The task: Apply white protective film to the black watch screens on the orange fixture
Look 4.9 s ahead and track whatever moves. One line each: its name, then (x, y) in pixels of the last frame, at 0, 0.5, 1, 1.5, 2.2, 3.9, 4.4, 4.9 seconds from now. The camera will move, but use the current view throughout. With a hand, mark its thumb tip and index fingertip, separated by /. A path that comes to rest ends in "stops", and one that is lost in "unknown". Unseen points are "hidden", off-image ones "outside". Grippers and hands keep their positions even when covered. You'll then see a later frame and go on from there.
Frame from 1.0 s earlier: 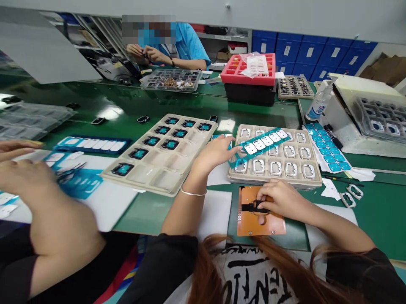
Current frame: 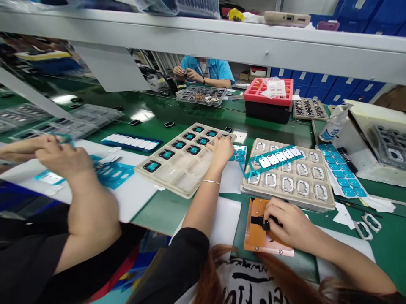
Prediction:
black watch case with teal insert: (226, 138) (241, 124) (272, 211) (284, 204) (286, 214) hidden hidden (273, 217)
black watch screen: (270, 223) (269, 224) (275, 221) (278, 218) (274, 223) hidden hidden hidden
left hand: (232, 142)/(235, 141) (243, 130)/(243, 122) (267, 212)/(280, 184) (272, 233)/(273, 225) (263, 241)/(273, 227) (250, 220)/(257, 210) (261, 209)/(263, 204) (265, 237)/(266, 211)
right hand: (276, 218)/(269, 222) (283, 195)/(275, 193) (276, 211)/(271, 205) (284, 212)/(284, 202) (284, 220)/(290, 217) (247, 250)/(233, 222) unknown

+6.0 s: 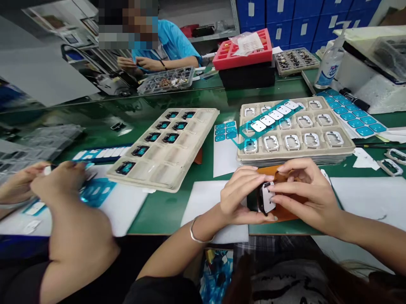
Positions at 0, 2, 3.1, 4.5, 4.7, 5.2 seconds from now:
blue film strip with white-backed screens: (270, 119) (270, 119) (270, 119) (270, 119) (276, 116) (262, 122)
black watch case with teal insert: (260, 198) (225, 150) (227, 118) (227, 118) (227, 118) hidden
black watch case with teal insert: (171, 138) (171, 138) (171, 138) (283, 175) (288, 155) (295, 142)
left hand: (278, 226)/(268, 178) (237, 156)/(227, 152) (227, 157)/(226, 158) (284, 190)/(284, 186) (277, 146)/(276, 138) (243, 128)/(237, 135)
right hand: (276, 195)/(268, 194) (317, 178)/(307, 168) (311, 164)/(305, 163) (293, 187)/(287, 182) (308, 156)/(296, 161) (312, 146)/(298, 143)

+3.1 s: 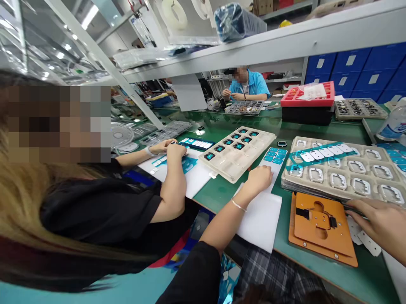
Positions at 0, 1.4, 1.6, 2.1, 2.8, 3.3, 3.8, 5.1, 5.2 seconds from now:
blue film strip with white-backed screens: (320, 155) (320, 155) (327, 154) (310, 155) (321, 164) (322, 164) (320, 168) (314, 158) (314, 158)
black watch case with teal insert: (239, 145) (320, 209) (330, 191) (341, 181) hidden hidden hidden (339, 180) (340, 180)
black watch screen: hidden hidden hidden hidden (322, 185) (323, 185) (326, 183) (323, 218) (324, 218)
left hand: (272, 174)/(269, 174) (320, 217)/(321, 214) (322, 178)/(322, 171) (294, 155)/(287, 159) (315, 186)/(301, 181) (319, 184)/(296, 179) (316, 182)/(296, 178) (318, 222)/(311, 219) (319, 223)/(313, 221)
right hand: (354, 209)/(347, 207) (330, 219)/(324, 212) (352, 197)/(338, 197) (359, 190)/(343, 182) (320, 192)/(321, 174) (319, 191)/(319, 178) (331, 187)/(326, 185) (349, 195)/(339, 188) (354, 194)/(345, 184)

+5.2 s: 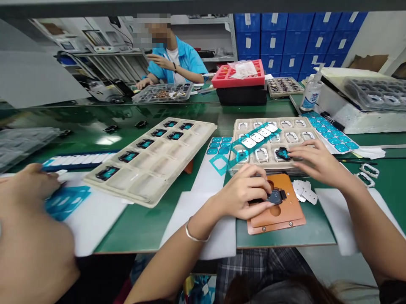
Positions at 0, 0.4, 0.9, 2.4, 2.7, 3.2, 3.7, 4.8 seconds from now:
black watch case with teal insert: (283, 154) (295, 163) (283, 188) (273, 195) (272, 193) (271, 188) (269, 184) (264, 191)
left hand: (272, 203)/(266, 204) (273, 208)/(274, 205) (272, 211)/(272, 206) (255, 176)/(256, 184) (233, 170)/(238, 177) (226, 163)/(232, 173) (262, 206)/(261, 171) (271, 215)/(278, 176)
right hand: (295, 162)/(287, 156) (301, 159)/(294, 151) (287, 190)/(284, 179) (273, 200)/(266, 180) (252, 218)/(234, 194) (247, 215)/(229, 194) (270, 198)/(269, 182) (265, 186)/(271, 186)

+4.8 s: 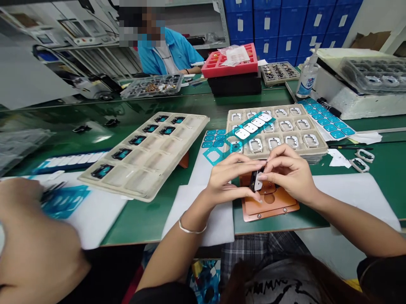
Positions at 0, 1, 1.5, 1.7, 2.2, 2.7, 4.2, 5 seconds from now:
blue film strip with white-backed screens: (249, 128) (249, 128) (249, 128) (249, 128) (249, 128) (249, 128) (257, 172) (247, 135)
black watch case with teal insert: (256, 181) (204, 127) hidden hidden hidden hidden hidden hidden
left hand: (264, 203)/(267, 164) (214, 137)/(203, 134) (213, 159)/(214, 156) unknown
right hand: (257, 175)/(263, 175) (298, 174)/(295, 175) unknown

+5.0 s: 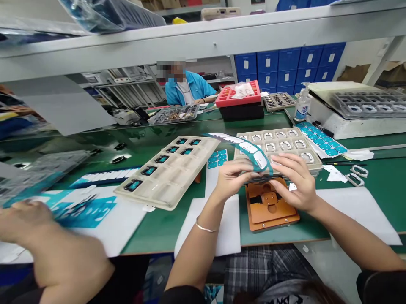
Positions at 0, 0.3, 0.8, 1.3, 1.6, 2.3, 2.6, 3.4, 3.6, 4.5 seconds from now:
blue film strip with white-backed screens: (252, 155) (265, 172) (263, 167) (249, 156) (248, 156) (250, 152) stops
black watch case with teal insert: (187, 151) (187, 151) (187, 151) (187, 151) (187, 151) hidden hidden (264, 181) (265, 185) (270, 199)
black watch screen: hidden (274, 185) (280, 162) (268, 197) (270, 199) (269, 198) (269, 196) (269, 196) (269, 196) hidden
left hand: (260, 174)/(261, 176) (268, 176)/(268, 180) (261, 174)/(264, 177) (232, 159)/(233, 154) (227, 160)/(230, 156) (201, 147)/(197, 150) (196, 145)/(196, 144) (263, 188)/(258, 172) (264, 192)/(259, 176) (252, 170)/(251, 176)
right hand: (274, 180)/(269, 166) (269, 181)/(264, 172) (283, 162)/(282, 155) (268, 194)/(264, 198) (268, 197)/(265, 199) (268, 188)/(263, 190) (271, 180)/(266, 179) (267, 185)/(266, 178) (266, 189)/(264, 178) (272, 204)/(271, 196)

